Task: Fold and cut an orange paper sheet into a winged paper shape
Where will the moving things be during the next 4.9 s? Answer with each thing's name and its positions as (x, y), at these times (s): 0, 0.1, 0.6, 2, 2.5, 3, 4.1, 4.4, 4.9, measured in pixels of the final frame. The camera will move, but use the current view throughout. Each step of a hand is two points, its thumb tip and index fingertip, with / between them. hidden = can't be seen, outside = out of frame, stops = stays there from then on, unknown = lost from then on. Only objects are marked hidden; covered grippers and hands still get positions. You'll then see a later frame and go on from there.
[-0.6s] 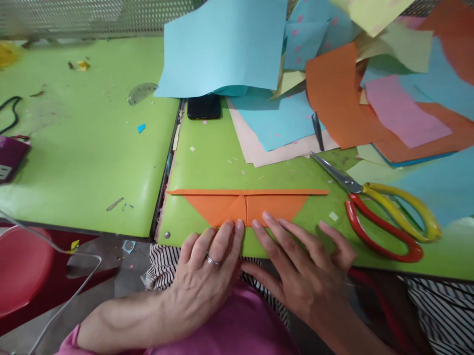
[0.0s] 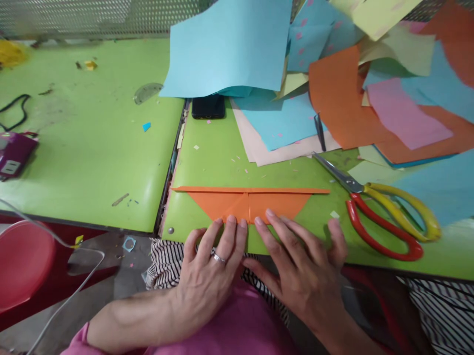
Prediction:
left hand: (234, 254)/(244, 226) (237, 253)/(245, 225) (253, 259)/(250, 225) (226, 250)/(216, 212) (225, 252)/(226, 219) (227, 255)/(224, 219) (246, 246)/(256, 221) (220, 237)/(251, 223) (232, 240)/(257, 221)
right hand: (249, 251)/(255, 220) (249, 253)/(255, 219) (271, 253)/(279, 222) (254, 268)/(255, 221) (233, 259)/(237, 216) (281, 251)/(287, 210) (265, 248)/(269, 215) stops

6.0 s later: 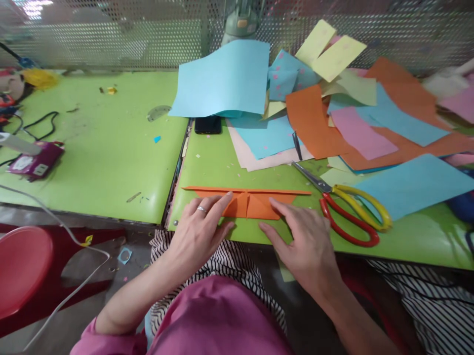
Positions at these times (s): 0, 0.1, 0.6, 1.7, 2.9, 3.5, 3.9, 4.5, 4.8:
folded orange paper wings: (247, 204) (246, 205) (246, 205) (244, 219) (249, 209) (247, 206) (249, 199) (241, 205) (242, 205)
left hand: (227, 219)/(229, 194) (228, 216)/(229, 191) (223, 211)/(225, 213) (229, 244)/(235, 226) (246, 195)/(250, 193) (244, 172)/(241, 189) (226, 183)/(222, 188) (218, 219)/(223, 205) (227, 228)/(237, 216)
right hand: (265, 220)/(270, 201) (264, 218)/(267, 198) (267, 219)/(267, 219) (249, 240)/(256, 225) (263, 193)/(266, 198) (263, 192)/(265, 199) (268, 184)/(267, 193) (269, 219)/(262, 215) (260, 222)/(254, 215)

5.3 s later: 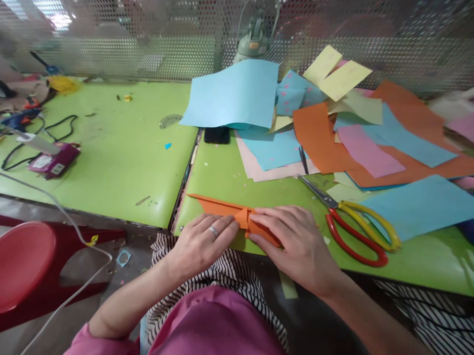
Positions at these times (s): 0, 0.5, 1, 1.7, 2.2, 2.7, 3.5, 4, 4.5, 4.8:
folded orange paper wings: (245, 218) (236, 222) (232, 221) (227, 219) (227, 219) (227, 221) (229, 228) stops
left hand: (229, 230)/(238, 222) (216, 236)/(225, 225) (214, 249)/(221, 231) (227, 264)/(226, 233) (224, 263)/(227, 235) (221, 258)/(225, 235) (224, 237)/(223, 226) (219, 226)/(220, 229) (217, 221)/(215, 227) (218, 222)/(217, 219)
right hand: (254, 229)/(251, 217) (240, 227)/(237, 226) (238, 225)/(233, 225) (235, 226)/(230, 229) (233, 224)/(234, 231) (230, 224)/(232, 230) (226, 225)/(233, 224) (233, 224)/(233, 222) (231, 219)/(234, 223) (232, 219)/(236, 225)

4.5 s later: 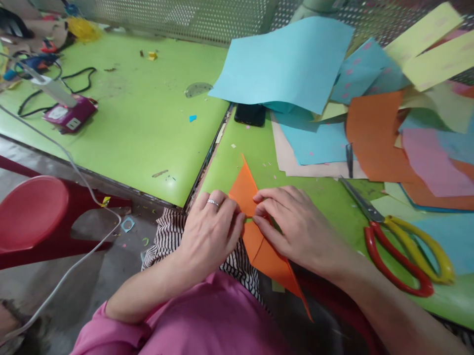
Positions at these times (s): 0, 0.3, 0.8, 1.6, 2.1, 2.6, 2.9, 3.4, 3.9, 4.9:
folded orange paper wings: (253, 221) (252, 220) (253, 218) (253, 220) (252, 223) (256, 219) (254, 220) (257, 220) (267, 212) (269, 220)
left hand: (241, 212)/(237, 217) (241, 213)/(240, 210) (239, 242)/(249, 221) (246, 250)/(245, 215) (250, 256)/(243, 215) (247, 250)/(241, 213) (242, 247)/(239, 215) (233, 239)/(245, 227) (237, 225)/(258, 215) (253, 240)/(271, 230)
right hand: (257, 213)/(258, 217) (257, 213)/(261, 220) (257, 209)/(260, 218) (258, 210)/(260, 218) (253, 210)/(257, 214) (261, 208)/(266, 205) (261, 208)/(262, 206) (263, 255)/(265, 240) (305, 243)/(284, 233) (274, 253)/(270, 240)

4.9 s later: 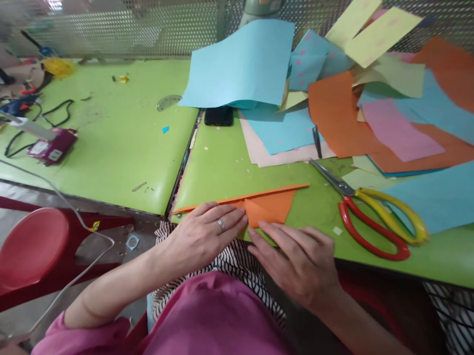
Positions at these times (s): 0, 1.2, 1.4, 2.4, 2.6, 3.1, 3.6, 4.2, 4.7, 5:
folded orange paper wings: (245, 211) (246, 226) (249, 228) (247, 214) (250, 215) (249, 215) (249, 214) (252, 213) stops
left hand: (232, 232)/(248, 221) (240, 230)/(253, 226) (242, 228)/(254, 224) (250, 211)/(251, 208) (252, 212)/(252, 207) (249, 212)/(247, 210) (246, 212)/(248, 209) (246, 208)/(253, 207) (246, 213)/(254, 209) (246, 213)/(253, 210)
right hand: (255, 242)/(247, 230) (258, 244)/(254, 238) (265, 242)/(265, 236) (263, 225)/(256, 218) (266, 221)/(259, 217) (269, 240)/(265, 220) (265, 219)/(258, 215) (274, 219)/(264, 215) (272, 217)/(268, 213) (272, 214)/(269, 211)

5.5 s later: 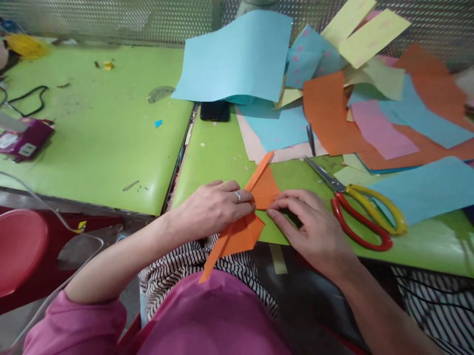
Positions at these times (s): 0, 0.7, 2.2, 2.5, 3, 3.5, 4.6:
left hand: (245, 210)/(252, 207) (245, 216)/(261, 210) (248, 215)/(260, 208) (244, 217)/(260, 211) (237, 207)/(254, 209) (240, 207)/(252, 205) (255, 203)/(251, 205)
right hand: (271, 209)/(272, 210) (270, 206)/(273, 210) (272, 221)/(265, 207) (278, 228)/(271, 210) (270, 231)/(265, 211) (264, 211)/(267, 215) (266, 207)/(268, 215)

